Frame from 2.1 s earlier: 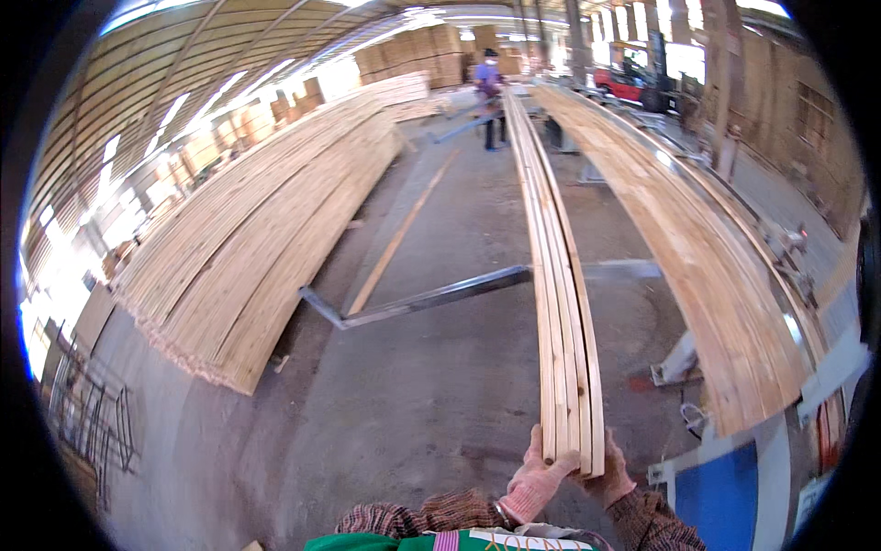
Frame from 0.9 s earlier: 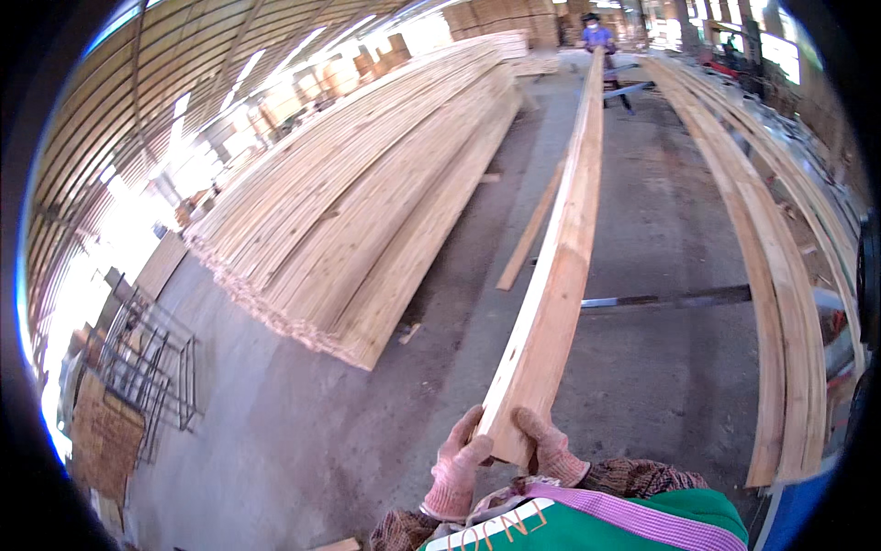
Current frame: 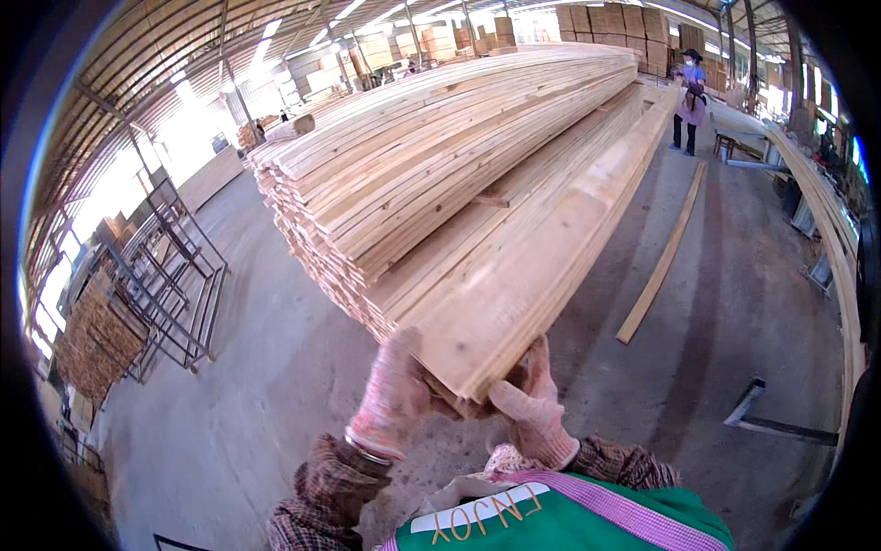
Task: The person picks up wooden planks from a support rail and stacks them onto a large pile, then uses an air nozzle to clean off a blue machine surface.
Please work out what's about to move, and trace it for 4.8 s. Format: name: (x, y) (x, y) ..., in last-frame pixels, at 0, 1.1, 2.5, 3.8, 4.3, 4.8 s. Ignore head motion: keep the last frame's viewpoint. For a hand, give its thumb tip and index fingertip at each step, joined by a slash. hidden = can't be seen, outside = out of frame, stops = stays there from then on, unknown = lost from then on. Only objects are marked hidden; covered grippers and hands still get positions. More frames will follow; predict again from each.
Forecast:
bundle of long wooden planks: (578, 234) (355, 197) (354, 165) hidden hidden hidden
left hand: (415, 326)/(453, 324) (310, 200)/(331, 209) (341, 205)/(300, 199) (593, 458)/(614, 426) outside unknown
right hand: (493, 389)/(525, 323) (369, 217)/(375, 197) (351, 205)/(374, 175) (530, 517)/(539, 513) outside outside

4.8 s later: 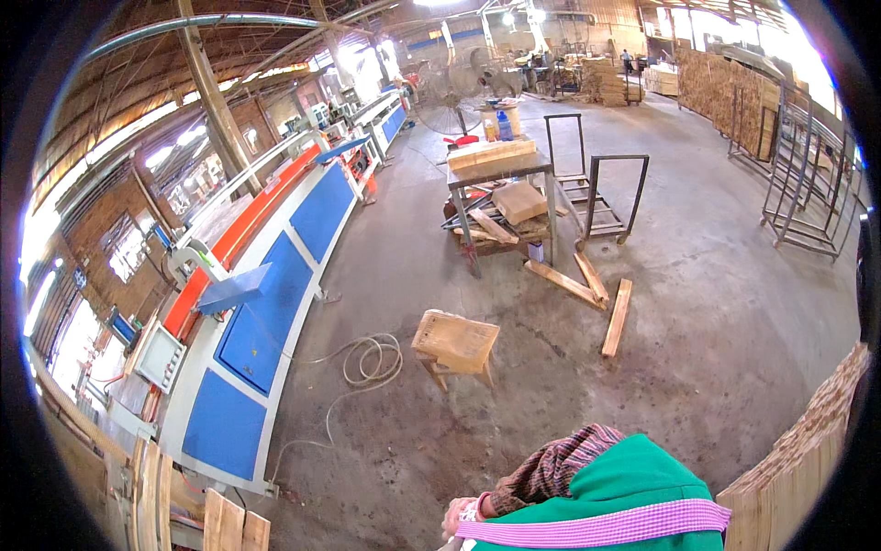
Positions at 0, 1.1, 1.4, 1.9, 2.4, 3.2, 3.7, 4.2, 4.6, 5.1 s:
left hand: (356, 536)/(373, 536) outside outside outside/(296, 544) (274, 540)/(285, 535) (278, 544)/(290, 539) (277, 542)/(290, 539) (284, 541)/(302, 544) (265, 534)/(285, 537) (284, 536)/(298, 542)
right hand: (462, 537)/(457, 533) (383, 472)/(383, 468) (362, 474)/(362, 472) (246, 492)/(231, 487) (240, 510)/(224, 517) stops

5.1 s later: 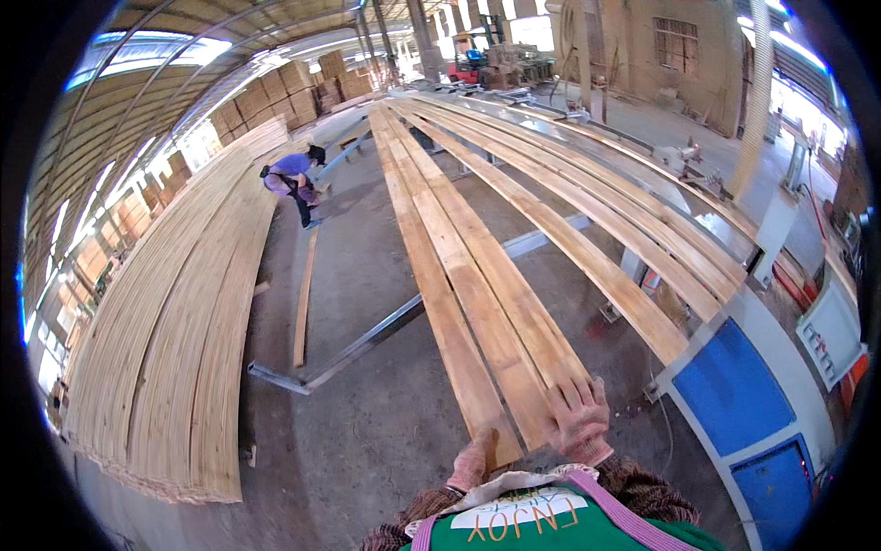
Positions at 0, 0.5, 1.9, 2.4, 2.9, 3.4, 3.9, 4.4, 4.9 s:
left hand: (499, 437)/(495, 437) (515, 429)/(510, 422) (609, 349)/(604, 320) (605, 349)/(600, 325) (607, 388)/(612, 363) outside/(649, 540) (728, 524)/(722, 516) unknown
right hand: (549, 421)/(556, 393) (541, 419)/(549, 391) (599, 365)/(609, 346) (585, 417)/(612, 400) (649, 539)/(664, 529) unknown

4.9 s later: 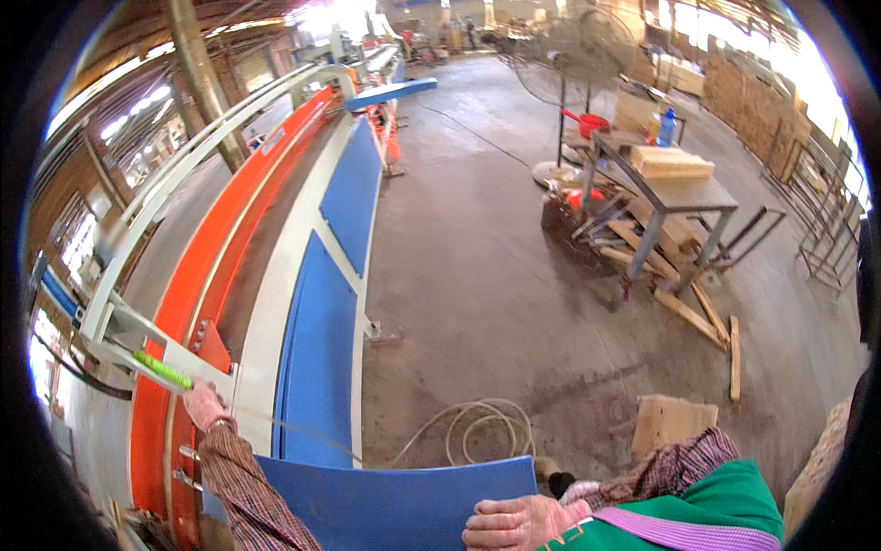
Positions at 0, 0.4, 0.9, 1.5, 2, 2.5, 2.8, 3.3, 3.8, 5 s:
green air blow gun with hose: (162, 369) (152, 371) (227, 357) (569, 346) (565, 475) outside outside (587, 540) (579, 497) (626, 545)
left hand: (193, 376)/(204, 386) (182, 386)/(188, 393) (276, 380)/(277, 383) (604, 397)/(591, 406) (572, 543)/(564, 537) outside outside outside outside outside
right hand: outside/(504, 541) outside/(474, 540) outside/(473, 535) (568, 390)/(539, 363) (577, 459)/(570, 451) outside outside (606, 518)/(600, 507) (588, 475)/(587, 468) outside

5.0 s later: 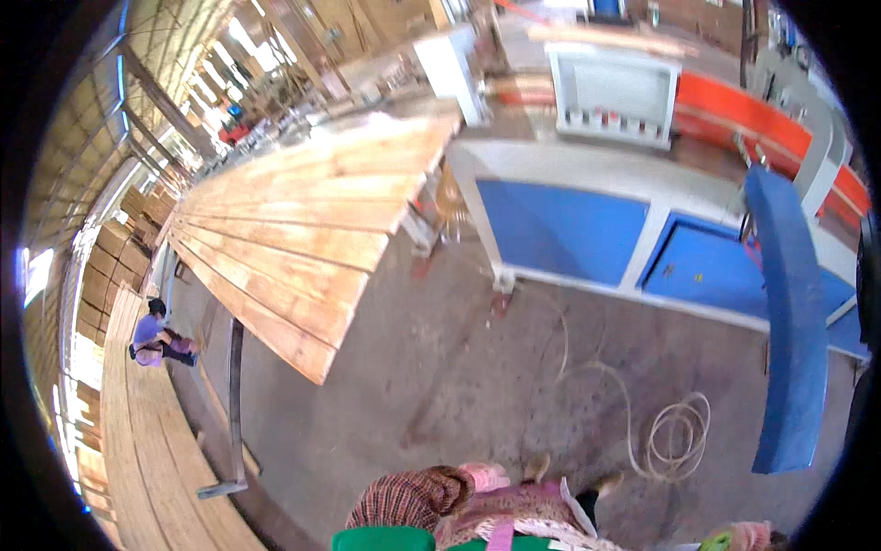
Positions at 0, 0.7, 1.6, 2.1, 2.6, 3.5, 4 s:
green air blow gun with hose: (716, 541) outside (592, 319) (559, 508) (548, 535) (647, 442) (632, 423)
left hand: (499, 489)/(502, 478) (534, 455)/(530, 445) (614, 352)/(621, 327) (568, 490)/(548, 478) (565, 514)/(572, 491) (531, 396)/(526, 368) (514, 406)/(511, 388)
right hand: (624, 490)/(632, 481) (637, 495)/(644, 487) (643, 363)/(617, 337) (660, 423)/(655, 407) (691, 389)/(684, 375) (638, 473)/(638, 462) (628, 472)/(635, 455)

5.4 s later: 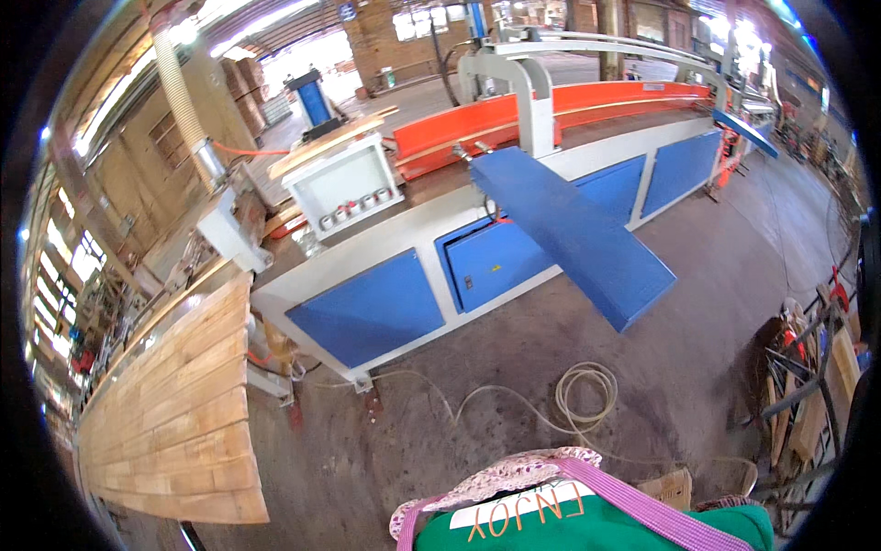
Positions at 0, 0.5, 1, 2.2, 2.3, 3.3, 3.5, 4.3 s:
green air blow gun with hose: hidden (577, 405) (561, 349) (749, 167) (753, 166) (606, 36) (592, 34) (598, 199)
left hand: (426, 490)/(425, 494) (421, 486)/(418, 483) (579, 440)/(589, 434) (591, 248)/(568, 226) (588, 246)/(564, 225) (592, 231)/(566, 217) (588, 232)/(565, 214) (589, 213)/(566, 193)
right hand: (638, 475)/(642, 465) (572, 424)/(580, 415) (559, 371)/(546, 344) (745, 169)/(749, 186) (746, 167)/(749, 184) (578, 48)/(583, 60) (540, 55)/(545, 66) (547, 207)/(544, 212)

